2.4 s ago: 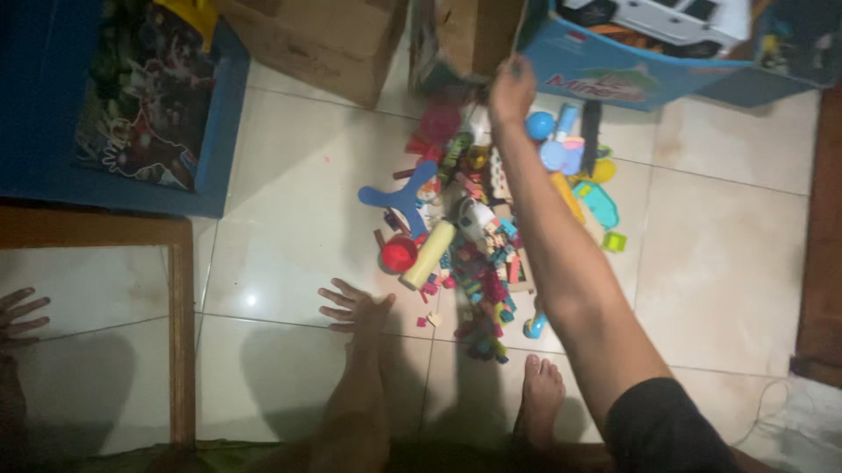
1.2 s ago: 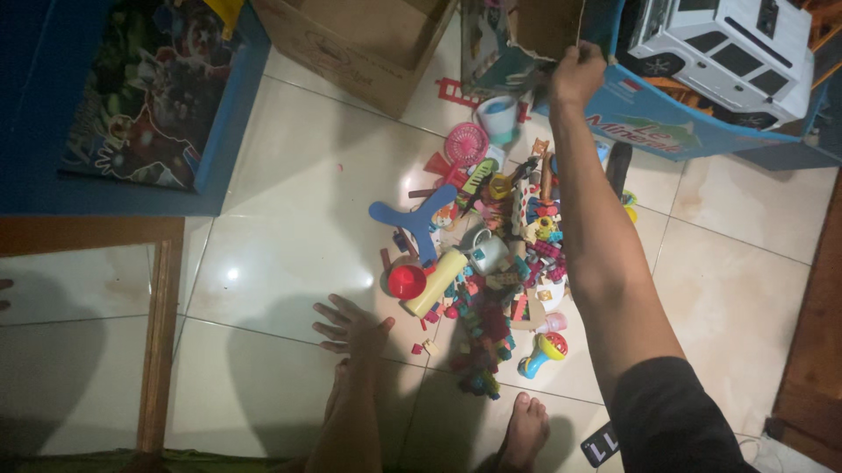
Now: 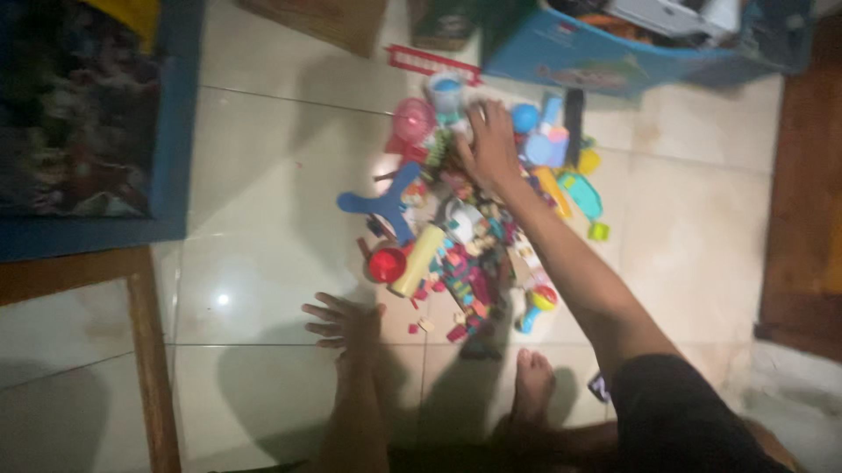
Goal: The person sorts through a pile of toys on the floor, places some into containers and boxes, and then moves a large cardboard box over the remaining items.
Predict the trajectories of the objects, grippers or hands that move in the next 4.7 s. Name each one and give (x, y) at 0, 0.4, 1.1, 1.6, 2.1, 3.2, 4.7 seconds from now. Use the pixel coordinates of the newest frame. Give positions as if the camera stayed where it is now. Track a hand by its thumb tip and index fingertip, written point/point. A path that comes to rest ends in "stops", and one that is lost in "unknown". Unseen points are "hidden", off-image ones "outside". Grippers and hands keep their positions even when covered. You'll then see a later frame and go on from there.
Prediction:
left hand: (383, 302)/(316, 298) (376, 311)/(314, 304) (515, 288)/(519, 253) (513, 302)/(503, 242) (496, 276)/(482, 254) (487, 324)/(474, 289) (527, 360)/(538, 327)
right hand: (463, 139)/(473, 108) (561, 267)/(579, 248) (511, 258)/(535, 221) (506, 271)/(524, 230) (512, 270)/(529, 254) (498, 305)/(508, 273) (608, 342)/(631, 319)

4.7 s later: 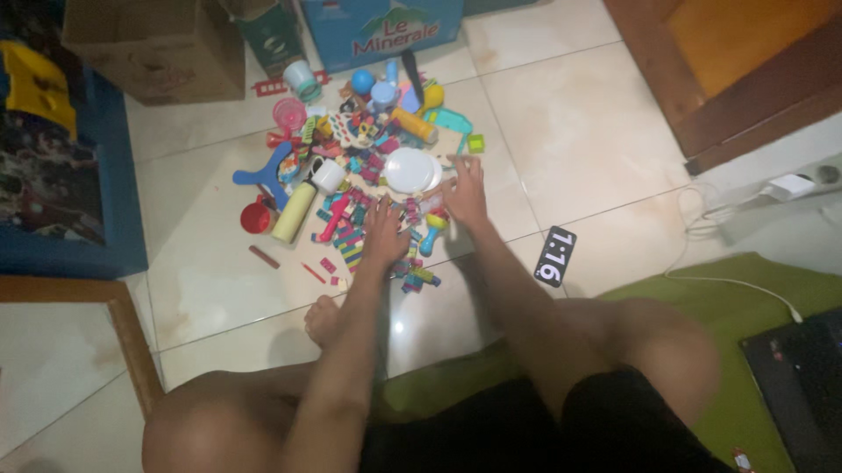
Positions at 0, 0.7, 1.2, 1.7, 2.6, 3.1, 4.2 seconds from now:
blue plastic basket: hidden outside outside outside (531, 108) (520, 143) (539, 124)
bunch of toy animal figures: hidden hidden hidden hidden (522, 129) (509, 155) (537, 141)
left hand: (406, 234)/(402, 204) (435, 162)/(414, 131) (446, 133)/(425, 109) (440, 134)/(425, 112) (421, 189)/(411, 169) (418, 219)/(413, 195) (414, 221)/(405, 215)
right hand: (446, 183)/(450, 155) (503, 73)/(506, 63) outside outside (561, 174)/(569, 149) (551, 194)/(563, 182) (565, 152)/(577, 154)

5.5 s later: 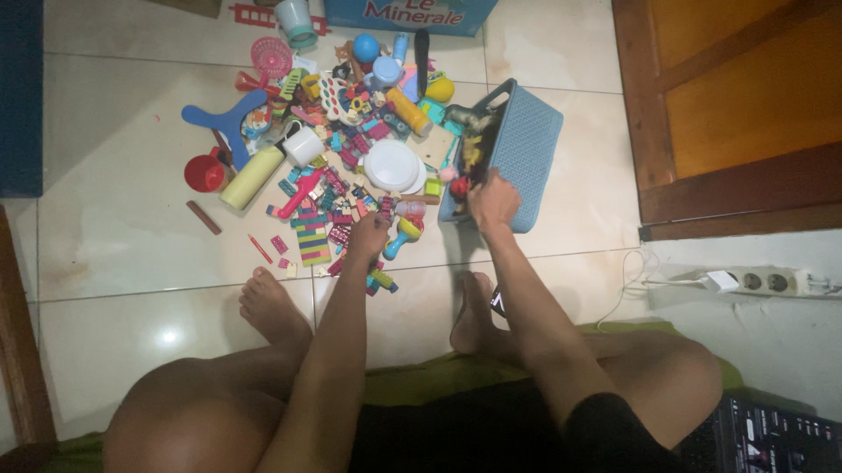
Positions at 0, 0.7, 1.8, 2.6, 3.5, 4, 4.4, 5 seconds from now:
blue plastic basket: (507, 155) (473, 145) (449, 140) (459, 154) (418, 132) (345, 140) (394, 90) (607, 136)
bunch of toy animal figures: (471, 151) (419, 135) hidden hidden (521, 169) stops
left hand: (385, 222)/(384, 222) (389, 225)/(382, 220) (393, 185)/(399, 184) (370, 196)/(371, 193) (321, 191)/(339, 189) (270, 222)/(290, 211) (313, 181)/(314, 173) (509, 206)/(524, 200)
right hand: (478, 184)/(490, 182) (426, 171)/(438, 172) (435, 178)/(450, 165) (451, 195)/(485, 190) (412, 186)/(454, 153) (359, 192)/(393, 148) (422, 171)/(448, 139) (561, 187)/(559, 183)

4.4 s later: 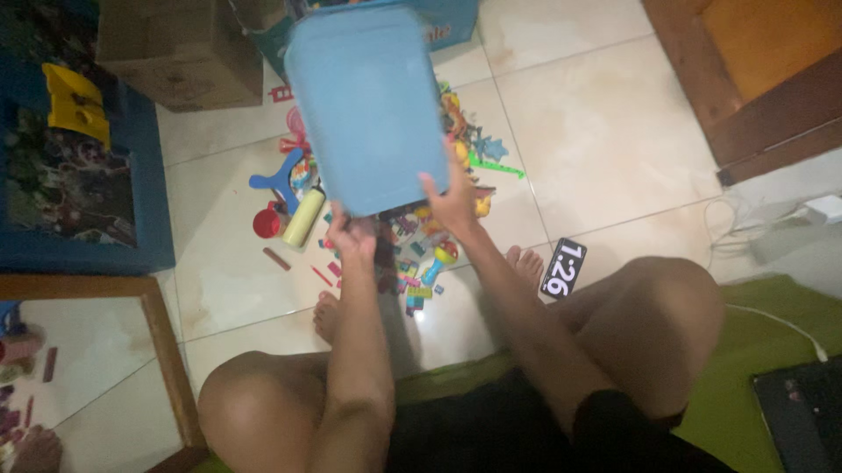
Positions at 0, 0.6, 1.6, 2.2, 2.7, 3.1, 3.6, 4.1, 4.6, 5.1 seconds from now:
blue plastic basket: (368, 110) (585, 104) outside stops
bunch of toy animal figures: (467, 151) (467, 151) (467, 151) (401, 59) (403, 96) (422, 126) (437, 134) (420, 131) (428, 124) (414, 125)
left hand: (339, 202)/(339, 195) (514, 193)/(525, 184) (425, 205)/(416, 176) (419, 204)/(403, 182) (415, 217)/(394, 195) (409, 224)/(390, 201) (379, 231)/(344, 222) (389, 225)/(344, 209) (392, 220)/(345, 205) (391, 218)/(344, 202)
right hand: (424, 176)/(444, 140) (573, 163)/(572, 160) (535, 47)/(531, 51) (402, 147)/(415, 111) (410, 156)/(425, 114) (441, 175)/(444, 145) (436, 192)/(447, 168) (427, 136)/(436, 102) (412, 134)/(423, 96) (400, 89)/(404, 76)

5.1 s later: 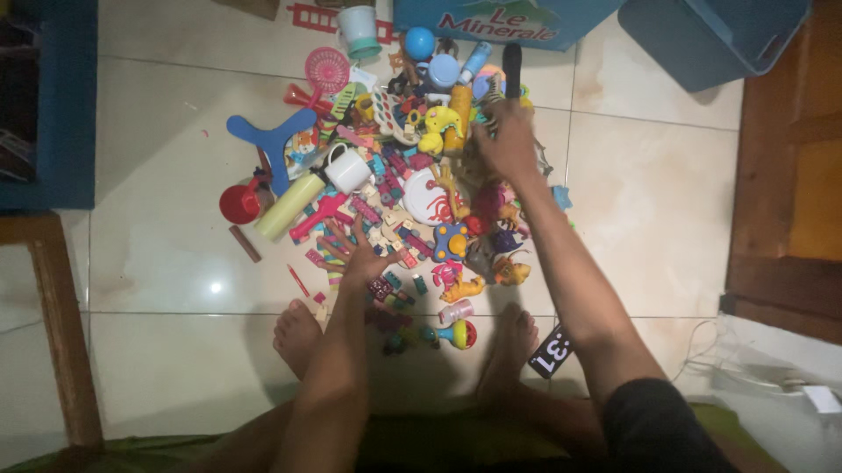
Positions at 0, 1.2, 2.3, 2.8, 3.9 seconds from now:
toy rattle with blue handle: (455, 335) (455, 335) (455, 335) (449, 338) (412, 250)
small pale pink toy cup: (455, 313) (455, 313) (455, 313) (455, 313) (448, 336)
bunch of toy animal figures: (487, 208) (503, 216) stops
left hand: (406, 256)/(356, 215) (419, 381)/(410, 370) (392, 367)/(376, 359) (379, 355)/(369, 343) (385, 321)/(364, 303)
right hand: (475, 126)/(485, 111) (455, 413)/(448, 375) (444, 384)/(442, 379) (458, 386)/(460, 351) (457, 363)/(458, 342)

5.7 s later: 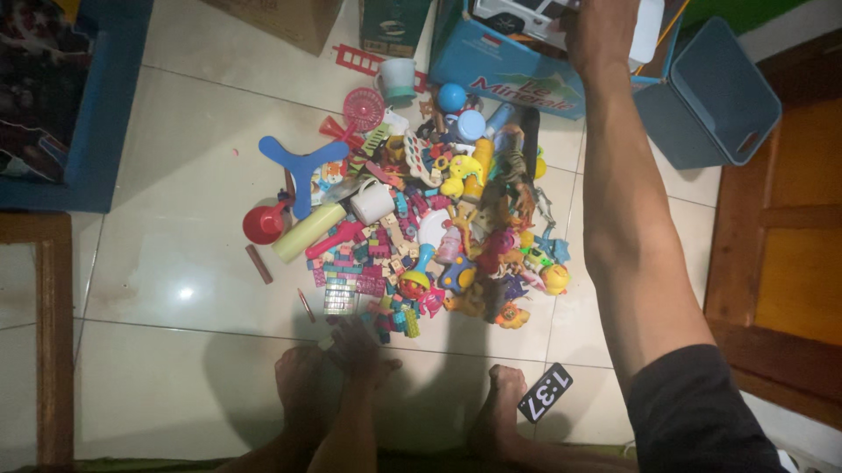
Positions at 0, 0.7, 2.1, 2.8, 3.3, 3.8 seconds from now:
white toy SUV: (559, 22) (574, 27) (173, 182) (136, 117) stops
right hand: (558, 26)/outside (569, 58)/(577, 51) (441, 238)/(432, 219) outside outside outside

